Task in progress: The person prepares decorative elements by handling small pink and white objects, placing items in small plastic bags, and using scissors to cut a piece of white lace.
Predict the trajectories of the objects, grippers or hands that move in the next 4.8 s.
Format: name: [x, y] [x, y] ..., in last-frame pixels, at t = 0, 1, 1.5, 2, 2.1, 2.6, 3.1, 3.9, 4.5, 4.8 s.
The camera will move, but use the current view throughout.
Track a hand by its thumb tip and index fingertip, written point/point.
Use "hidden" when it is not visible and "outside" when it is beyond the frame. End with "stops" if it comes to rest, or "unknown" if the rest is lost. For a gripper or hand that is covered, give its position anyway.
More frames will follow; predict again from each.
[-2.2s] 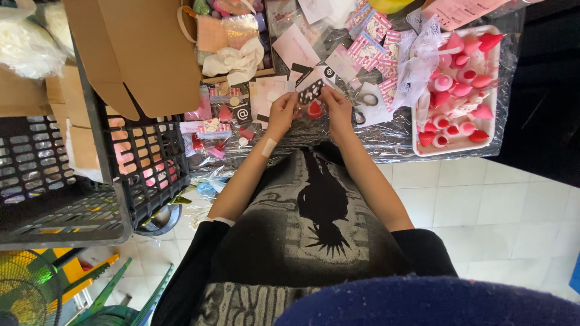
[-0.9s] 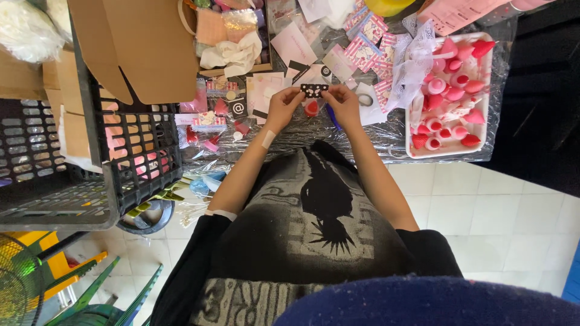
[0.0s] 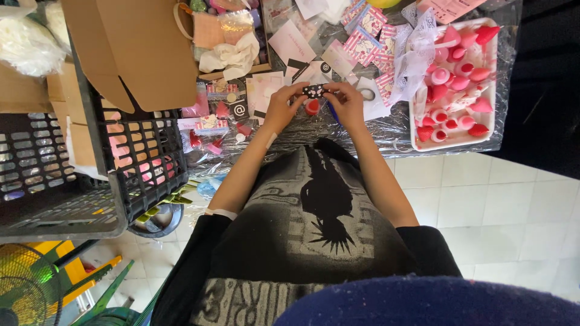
left hand: [306, 97]/[307, 82] [303, 93]/[301, 83] [302, 91]/[300, 82] [303, 101]/[302, 87] [302, 102]/[302, 91] [297, 103]/[297, 98] stops
right hand: [326, 95]/[328, 86] [325, 90]/[327, 84] [325, 87]/[327, 85] [330, 87]/[331, 85] [329, 87]/[330, 85] [326, 93]/[333, 84] [325, 80]/[323, 78] [314, 95]/[315, 95] [320, 96]/[319, 96] [320, 96]/[319, 96]

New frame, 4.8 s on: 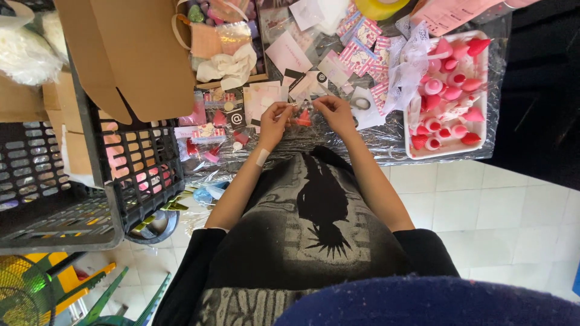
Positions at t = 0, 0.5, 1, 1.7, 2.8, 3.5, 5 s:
small clear bag with red item: [304, 116] [302, 115] [302, 119] [289, 107] [295, 110] [306, 116] [304, 112]
bundle of white lace: [408, 67] [408, 67] [408, 67] [408, 67] [408, 67] [414, 58] [378, 77]
left hand: [291, 109]/[292, 106] [290, 104]/[291, 102] [292, 109]/[294, 107] [274, 97]/[276, 97] [282, 99]/[284, 98] [296, 105]/[297, 104] [293, 102]/[294, 101]
right hand: [316, 103]/[315, 103] [311, 118]/[310, 110] [308, 121]/[306, 111] [337, 78]/[335, 72] [309, 96]/[309, 94] [394, 93]/[414, 85] [402, 71]/[424, 61]

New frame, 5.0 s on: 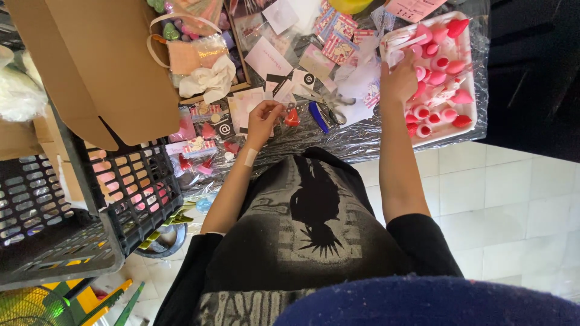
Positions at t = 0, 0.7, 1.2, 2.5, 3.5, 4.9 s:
small clear bag with red item: [292, 116] [287, 122] [289, 123] [298, 126] [286, 124] [283, 120]
short white lace strip: [393, 56] [293, 100] [296, 111] [287, 114] [293, 110] [287, 112]
right hand: [384, 65]/[404, 53] [302, 105]/[297, 95] [311, 116]/[313, 106] [288, 113]/[294, 108] [305, 111]/[306, 98] [288, 102]/[295, 100]

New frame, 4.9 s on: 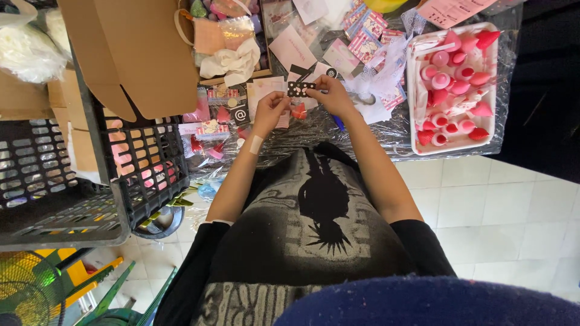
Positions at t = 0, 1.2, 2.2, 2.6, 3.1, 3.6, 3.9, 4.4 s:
right hand: [306, 92]/[314, 91] [309, 94]/[315, 91] [316, 88]/[321, 86] [316, 106]/[320, 102] [319, 107]/[322, 104] [319, 105]/[321, 103] [316, 104]/[319, 101] [316, 104]/[322, 88]

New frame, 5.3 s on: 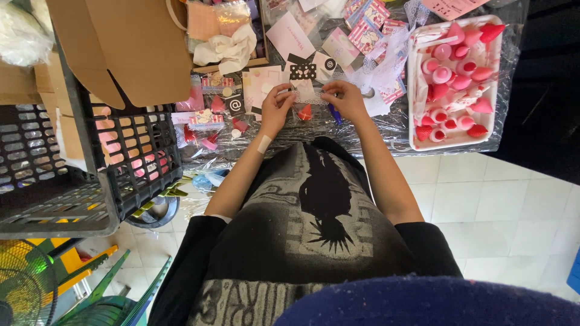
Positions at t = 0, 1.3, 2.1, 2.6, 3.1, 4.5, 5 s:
short white lace strip: [307, 94] [310, 95] [310, 95] [323, 78] [359, 75] stops
right hand: [323, 98]/[324, 91] [324, 97]/[326, 87] [323, 98]/[325, 85] [333, 84]/[333, 73] [332, 84]/[334, 78] [321, 100]/[322, 93] [320, 100]/[320, 96]

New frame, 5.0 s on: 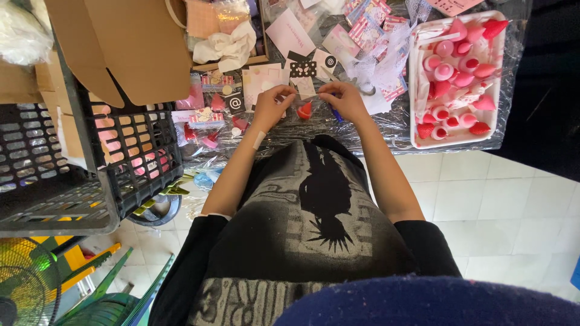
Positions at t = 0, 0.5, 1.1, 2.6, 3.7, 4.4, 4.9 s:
short white lace strip: hidden hidden [382, 8] [301, 86] [306, 91] stops
right hand: [321, 97]/[321, 93] [374, 33]/[390, 42] [380, 20]/[389, 15] [306, 94]/[309, 89] [322, 97]/[323, 87] stops

